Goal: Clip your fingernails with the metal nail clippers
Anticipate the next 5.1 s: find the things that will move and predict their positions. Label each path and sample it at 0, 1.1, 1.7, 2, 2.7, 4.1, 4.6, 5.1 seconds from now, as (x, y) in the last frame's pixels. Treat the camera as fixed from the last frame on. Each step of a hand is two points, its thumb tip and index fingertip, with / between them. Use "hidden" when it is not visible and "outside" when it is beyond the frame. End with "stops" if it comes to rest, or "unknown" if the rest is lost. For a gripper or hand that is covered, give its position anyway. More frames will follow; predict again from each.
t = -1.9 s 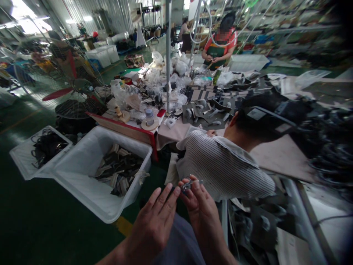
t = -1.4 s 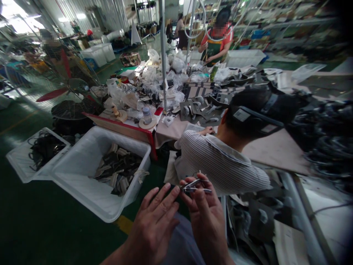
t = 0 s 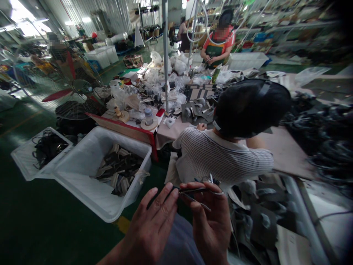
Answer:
metal nail clippers: (194, 192) (195, 194) (195, 187) (195, 187) (186, 185) (178, 193) stops
left hand: (166, 219)/(179, 204) (164, 221)/(180, 204) (171, 217)/(183, 204) (167, 213)/(180, 200) (159, 214)/(171, 201) (151, 223)/(162, 209) (152, 226)/(164, 211) (154, 228)/(164, 212)
right hand: (196, 201)/(205, 187) (195, 198)/(204, 195) (206, 185)/(198, 174) (204, 185)/(197, 175) (192, 182)/(190, 174) (180, 191)/(181, 181) stops

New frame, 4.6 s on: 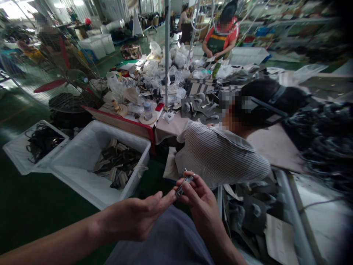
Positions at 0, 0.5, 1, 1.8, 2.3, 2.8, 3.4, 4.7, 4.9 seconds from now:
metal nail clippers: (182, 188) (183, 186) (184, 184) (189, 181) (187, 179) (187, 185) (190, 186) (204, 184) (206, 183)
left hand: (158, 216)/(169, 202) (159, 218)/(169, 202) (160, 213)/(172, 199) (167, 209)/(175, 197) (165, 212)/(173, 199) (164, 217)/(177, 204) (158, 208)/(179, 196) (175, 177)/(166, 169) (181, 179)/(176, 172)
right hand: (185, 183)/(185, 174) (186, 183)/(185, 174) (189, 177)/(183, 173) (196, 177)/(192, 170) (192, 177)/(190, 170) (192, 180)/(190, 173) (198, 182)/(192, 173) (211, 179)/(204, 172) (216, 178)/(203, 171)

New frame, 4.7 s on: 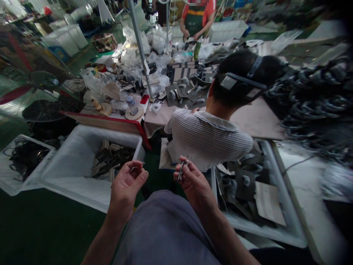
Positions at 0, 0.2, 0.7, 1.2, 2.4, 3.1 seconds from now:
metal nail clippers: (181, 171) (183, 169) (199, 176) (199, 178) (188, 179) (200, 175)
left hand: (147, 170)/(141, 164) (156, 171)/(154, 164) (157, 165)/(153, 166) (161, 164)/(157, 162) (149, 162)/(150, 172) (176, 168)/(178, 170)
right hand: (186, 165)/(182, 159) (191, 163)/(181, 158) (207, 169)/(194, 161) (209, 173)/(195, 163) (197, 172)/(185, 162) (208, 171)/(199, 160)

